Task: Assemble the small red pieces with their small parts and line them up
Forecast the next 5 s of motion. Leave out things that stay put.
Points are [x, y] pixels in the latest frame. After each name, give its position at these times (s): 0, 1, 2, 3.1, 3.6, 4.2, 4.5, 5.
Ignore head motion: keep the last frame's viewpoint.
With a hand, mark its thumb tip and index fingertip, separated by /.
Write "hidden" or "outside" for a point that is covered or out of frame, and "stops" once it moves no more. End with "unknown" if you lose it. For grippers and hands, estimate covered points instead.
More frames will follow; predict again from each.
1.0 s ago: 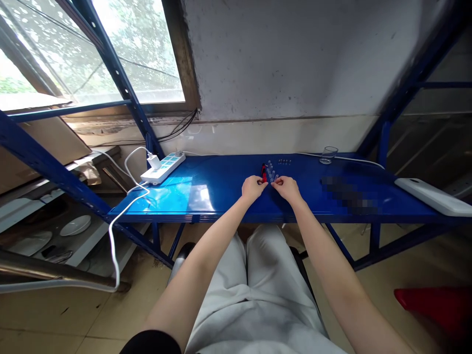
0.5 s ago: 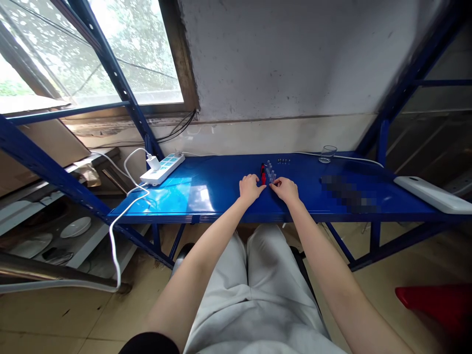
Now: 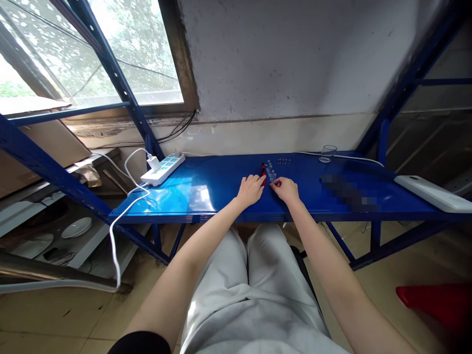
small red sleeve piece: [263, 181] [231, 171] [236, 174] [235, 174] [236, 178] [234, 174] [233, 172] [221, 172]
small clear insert: [273, 182] [248, 161] [242, 175] [240, 175] [240, 178] hidden hidden hidden
left hand: [263, 185]/[266, 176] [228, 171]/[228, 172] [231, 174]/[231, 173] [232, 172]/[231, 172] [237, 177]/[237, 175] [238, 178]/[237, 179] [238, 175]/[237, 178] [222, 177]/[221, 178]
right hand: [272, 183]/[274, 184] [247, 166]/[248, 167] [243, 180]/[244, 180] [243, 182]/[243, 181] [240, 181]/[242, 181] [239, 180]/[240, 180] [240, 180]/[240, 178] [243, 177]/[241, 176]

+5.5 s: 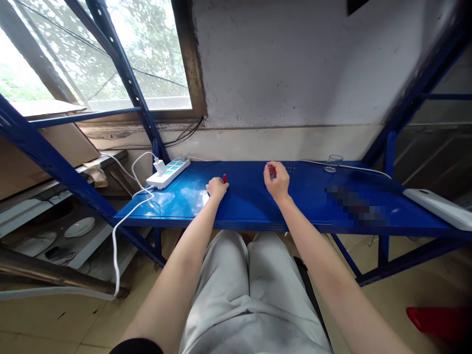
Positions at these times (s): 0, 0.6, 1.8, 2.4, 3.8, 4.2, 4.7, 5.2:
small red sleeve piece: [268, 184] [268, 184] [261, 186] [261, 183] [249, 176] [231, 179] stops
small clear insert: hidden [276, 186] [275, 184] [267, 185] [251, 180] [231, 184] stops
left hand: [226, 185]/[224, 186] [253, 181]/[254, 179] [259, 185]/[258, 185] [257, 182]/[256, 182] [246, 174]/[247, 174] [227, 176]/[230, 176] stops
right hand: [268, 168]/[265, 166] [284, 187]/[281, 186] [275, 188]/[277, 190] [269, 188]/[270, 191] [264, 187]/[264, 187] [263, 187]/[264, 192] stops

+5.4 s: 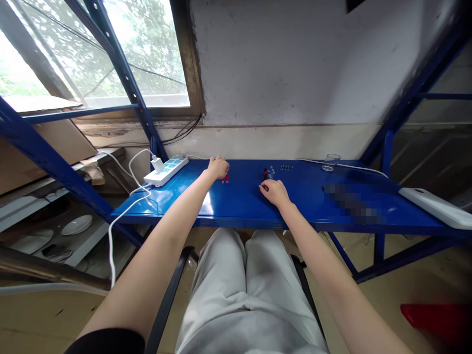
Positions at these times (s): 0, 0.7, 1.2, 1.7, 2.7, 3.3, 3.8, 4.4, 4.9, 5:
small black sleeve piece: hidden hidden hidden [265, 175] [244, 182] [244, 183] [245, 183] [247, 182] [256, 182] [258, 183]
small clear insert: hidden hidden hidden hidden [270, 178] [261, 175] [258, 182] [260, 180] stops
left hand: [227, 174]/[227, 174] [245, 164]/[249, 162] [264, 184]/[267, 170] [263, 180]/[265, 178] [248, 181]/[245, 181] [248, 183]/[246, 182] [248, 183]/[246, 182] [247, 183]/[245, 182] [254, 185]/[254, 180] [254, 184]/[254, 181]
right hand: [261, 185]/[263, 191] [272, 183]/[272, 189] [278, 184]/[276, 186] [276, 184]/[274, 186] [269, 185]/[268, 183] [263, 184]/[262, 185] [264, 182]/[263, 181] [267, 178]/[267, 179] stops

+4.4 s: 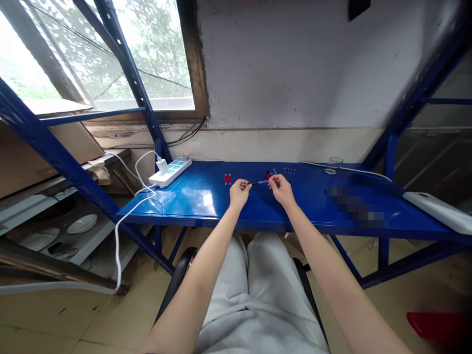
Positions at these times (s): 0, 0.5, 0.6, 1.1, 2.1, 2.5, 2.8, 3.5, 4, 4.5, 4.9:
small black sleeve piece: [250, 184] [259, 184] [261, 185] [260, 187] [248, 174] [237, 177] stops
small clear insert: [263, 182] [265, 183] [265, 185] [265, 186] [252, 177] [237, 181] stops
left hand: [250, 185]/[249, 184] [257, 187]/[257, 181] [257, 185]/[257, 183] [258, 187]/[256, 187] [245, 173]/[246, 173] [236, 174]/[238, 174] [233, 176]/[237, 175] [233, 175]/[236, 174] [234, 175]/[237, 173] [245, 174]/[249, 169] [265, 182]/[269, 166]
right hand: [270, 180]/[270, 181] [269, 180]/[269, 182] [269, 180]/[269, 183] [269, 188]/[264, 181] [269, 188]/[265, 180] [268, 188]/[263, 183] [268, 188]/[263, 183] [268, 189]/[263, 184] [269, 189]/[264, 184] [280, 181]/[276, 177] [289, 180]/[286, 176]

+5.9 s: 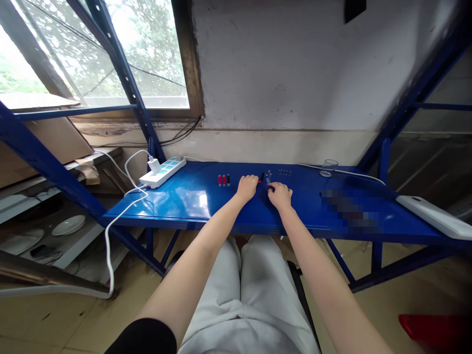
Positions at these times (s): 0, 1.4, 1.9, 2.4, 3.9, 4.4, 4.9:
small red sleeve piece: [260, 182] [248, 184] [248, 184] [249, 185] [259, 182] [256, 186] [259, 183]
left hand: [255, 182]/[257, 183] [244, 185]/[244, 185] [245, 185]/[245, 185] [245, 186]/[246, 186] [254, 192]/[256, 178] [253, 187]/[252, 186] [256, 182]/[256, 181]
right hand: [272, 189]/[267, 186] [264, 187]/[264, 184] [266, 184]/[267, 184] stops

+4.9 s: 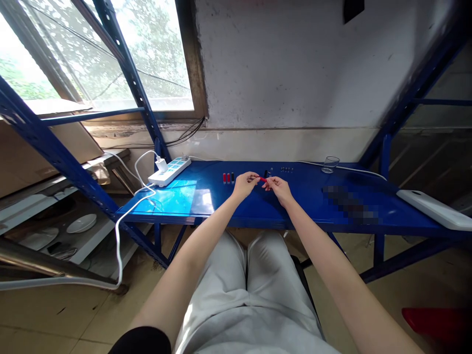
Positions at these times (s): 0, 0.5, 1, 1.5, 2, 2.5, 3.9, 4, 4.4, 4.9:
small red sleeve piece: [263, 179] [243, 177] [239, 178] stops
small black sleeve piece: [265, 173] [265, 173] [265, 173] [265, 173] [265, 173] [265, 173] [267, 173] [266, 174] [258, 179] [252, 185]
small clear insert: [266, 181] [242, 182] [239, 182] [238, 182] [237, 182] [237, 182] hidden hidden hidden hidden
left hand: [260, 178]/[260, 178] [242, 175]/[243, 175] [238, 174]/[240, 175] [236, 173]/[238, 175] [234, 173]/[237, 174] [237, 173]/[238, 174] [247, 182]/[249, 186] [247, 182]/[249, 186] [251, 186]/[251, 174] [247, 185]/[251, 182]
right hand: [267, 179]/[265, 181] [267, 179]/[266, 182] [266, 180]/[266, 183] [266, 179]/[266, 182] [266, 180]/[266, 183] [266, 180]/[266, 183] [261, 176]/[268, 177] [262, 176]/[266, 177] [258, 179]/[257, 179] [252, 184]/[253, 186]

